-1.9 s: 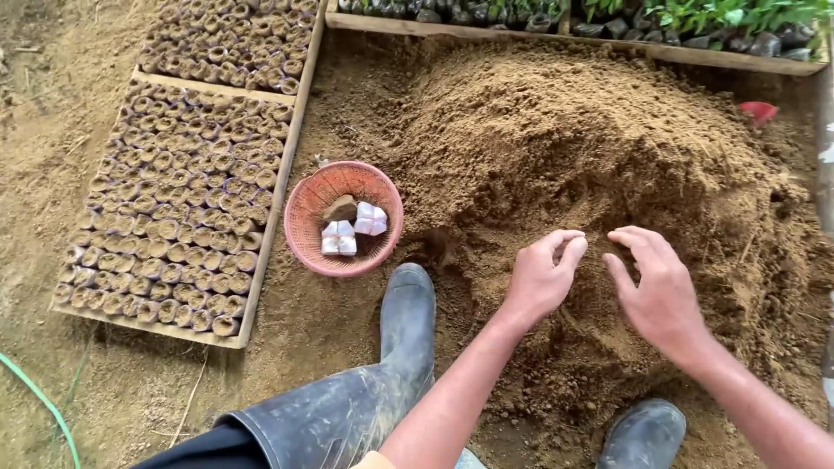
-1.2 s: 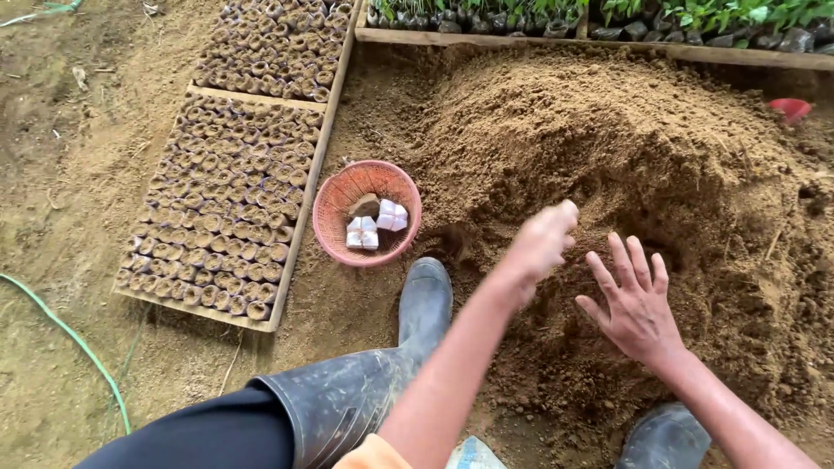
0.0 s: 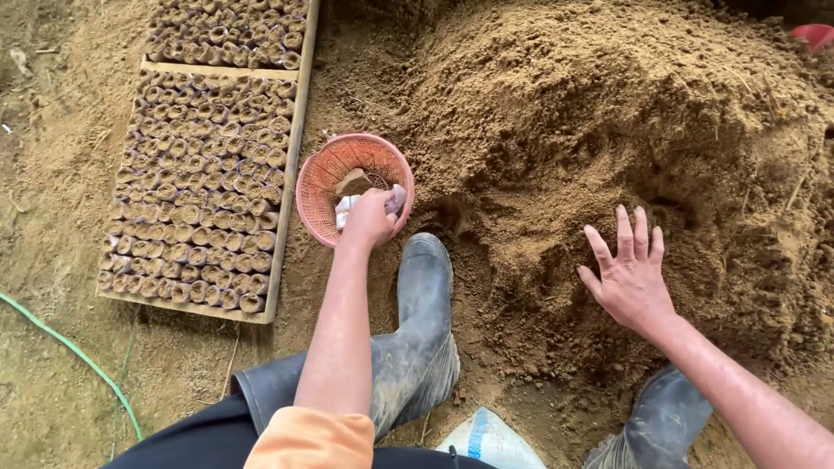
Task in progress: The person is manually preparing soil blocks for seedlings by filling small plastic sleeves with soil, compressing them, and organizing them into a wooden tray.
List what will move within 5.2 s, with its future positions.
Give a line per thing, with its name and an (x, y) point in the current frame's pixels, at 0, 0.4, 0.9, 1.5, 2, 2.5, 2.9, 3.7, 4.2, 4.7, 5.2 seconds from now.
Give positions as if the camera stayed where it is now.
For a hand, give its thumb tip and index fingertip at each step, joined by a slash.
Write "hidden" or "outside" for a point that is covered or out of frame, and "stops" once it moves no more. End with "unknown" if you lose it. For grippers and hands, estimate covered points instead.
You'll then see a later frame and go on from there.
small plastic seedling sleeve: hidden hidden hidden hidden hidden (377, 204) (432, 167) (654, 200) (646, 212) (614, 189) (602, 154)
left hand: (393, 218)/(396, 200) (397, 214)/(396, 207) (390, 202)/(386, 202) (385, 208)/(386, 202) (387, 203)/(378, 187) (372, 200)/(366, 185) (415, 171)/(412, 146) (631, 175)/(647, 169) (657, 207)/(652, 184) (617, 196)/(604, 164) (602, 146)/(585, 89)
right hand: (581, 266)/(590, 228) (582, 264)/(590, 228) (583, 264)/(595, 224) (504, 255)/(498, 229) (391, 222)/(393, 196) (398, 197)/(396, 197) (475, 186)/(459, 166) (672, 197)/(661, 206) (652, 209)/(645, 224) (617, 216)/(627, 189) (601, 229)/(644, 182)

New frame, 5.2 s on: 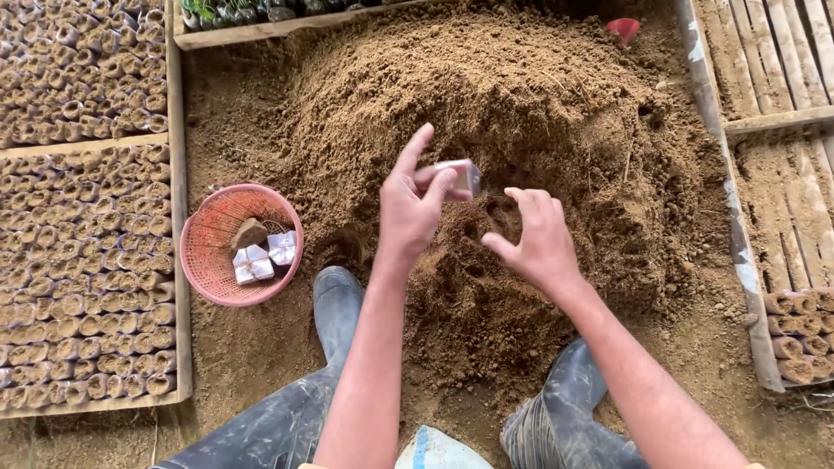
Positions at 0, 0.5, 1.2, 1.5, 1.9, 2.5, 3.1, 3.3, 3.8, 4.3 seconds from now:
small plastic seedling sleeve: (456, 179) (506, 143) hidden hidden hidden (483, 243) stops
left hand: (452, 173)/(428, 125) (503, 118)/(512, 44) (490, 276)/(491, 268) (499, 273)/(486, 271) (495, 266)/(487, 260) (480, 268)/(480, 264) stops
right hand: (487, 239)/(511, 190) (501, 254)/(502, 210) (519, 242)/(521, 218) (516, 258)/(502, 223) (521, 247)/(497, 225) (535, 249)/(515, 224) (529, 251)/(521, 235) (509, 252)/(506, 232) (514, 232)/(510, 228) (497, 244)/(497, 244)

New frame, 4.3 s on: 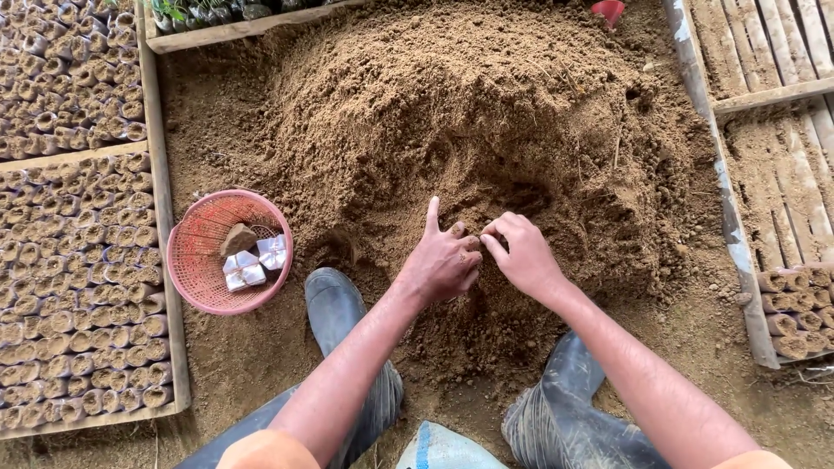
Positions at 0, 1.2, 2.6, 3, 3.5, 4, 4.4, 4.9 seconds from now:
left hand: (471, 265)/(467, 257) (460, 263)/(456, 262) (464, 254)/(464, 240) (462, 257)/(460, 252) (460, 257)/(459, 254) (448, 225)/(452, 236) (445, 233)/(470, 235) (452, 246)/(462, 238)
right hand: (486, 238)/(486, 237) (506, 249)/(491, 217) (489, 253)/(467, 209) (506, 248)/(495, 193) (522, 238)/(511, 217) (490, 240)/(463, 200) (487, 257)/(473, 206) (482, 248)/(450, 211)

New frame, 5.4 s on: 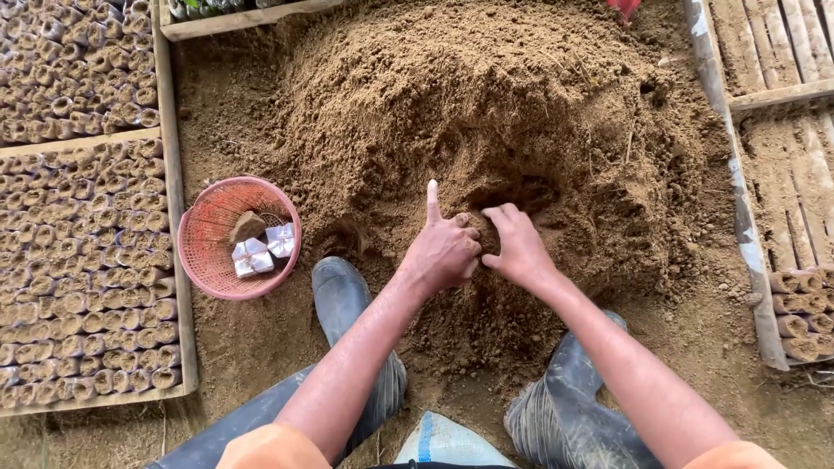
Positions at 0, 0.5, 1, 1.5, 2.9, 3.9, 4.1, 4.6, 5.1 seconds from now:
left hand: (465, 250)/(464, 247) (461, 240)/(463, 228) (478, 246)/(461, 248) (454, 234)/(461, 224) (463, 237)/(463, 239) (461, 241)/(458, 245) (466, 234)/(470, 235) (464, 238)/(461, 243) (465, 235)/(467, 233)
right hand: (485, 258)/(485, 212) (497, 245)/(461, 205) (485, 256)/(487, 211) (494, 247)/(461, 207) (505, 226)/(488, 190) (504, 234)/(500, 207) (484, 235)/(463, 202) (479, 265)/(484, 208) (487, 241)/(470, 202)

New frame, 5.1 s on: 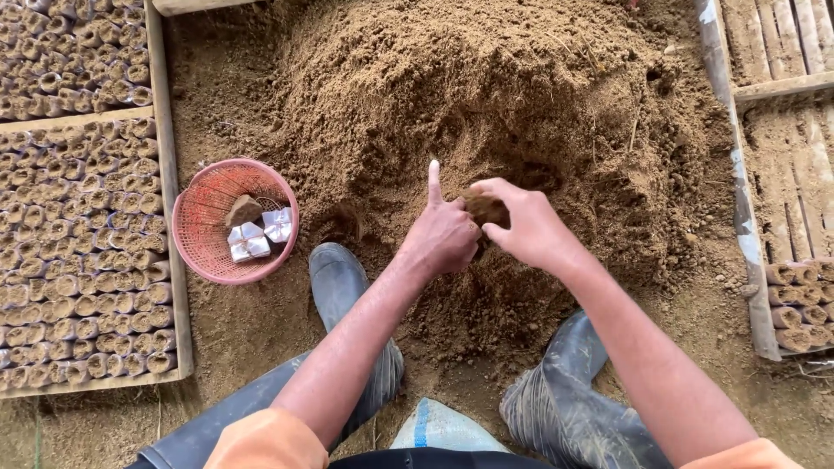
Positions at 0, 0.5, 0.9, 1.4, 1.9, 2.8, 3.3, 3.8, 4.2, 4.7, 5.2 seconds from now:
right hand: (490, 229)/(473, 190) (491, 253)/(485, 196) (503, 226)/(498, 202) (501, 227)/(463, 184) (486, 246)/(488, 205) (498, 241)/(496, 195) (494, 231)/(479, 192) (500, 230)/(495, 186) (500, 224)/(496, 196) (502, 216)/(495, 173) (496, 226)/(488, 194)

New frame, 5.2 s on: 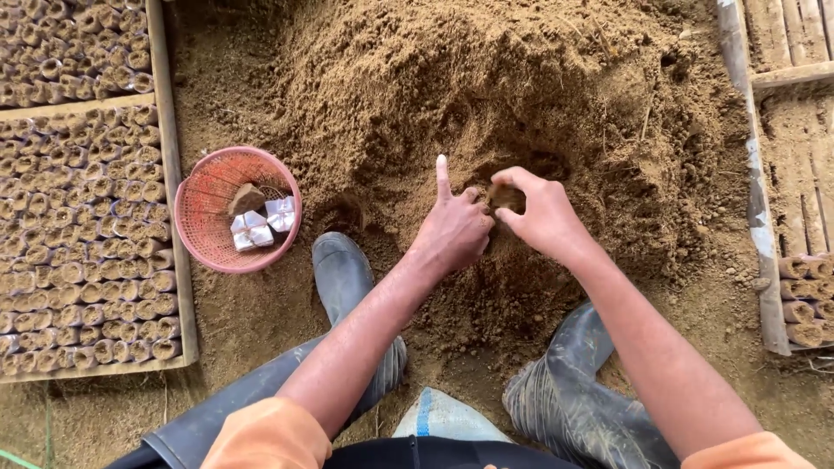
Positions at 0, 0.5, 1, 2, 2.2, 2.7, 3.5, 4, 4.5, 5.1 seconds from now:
small plastic seedling sleeve: (480, 201) (480, 200) (477, 203) (480, 201) (482, 203) (485, 201) (414, 169) (382, 167) (461, 196) (482, 197)
left hand: (477, 221)/(474, 222) (478, 221)/(473, 222) (476, 220)/(477, 219) (476, 220)/(477, 224) (478, 225)/(480, 227) (453, 189)/(466, 193) (388, 150)/(423, 153) (360, 147)/(385, 147) (442, 172)/(473, 184) (465, 176)/(486, 185)
right hand: (502, 218)/(495, 186) (501, 237)/(494, 181) (499, 218)/(487, 182) (502, 216)/(477, 176) (505, 218)/(480, 183) (502, 206)/(490, 185) (515, 180)/(512, 153) (469, 209)/(460, 189) (539, 171)/(520, 171) (525, 173)/(499, 154)

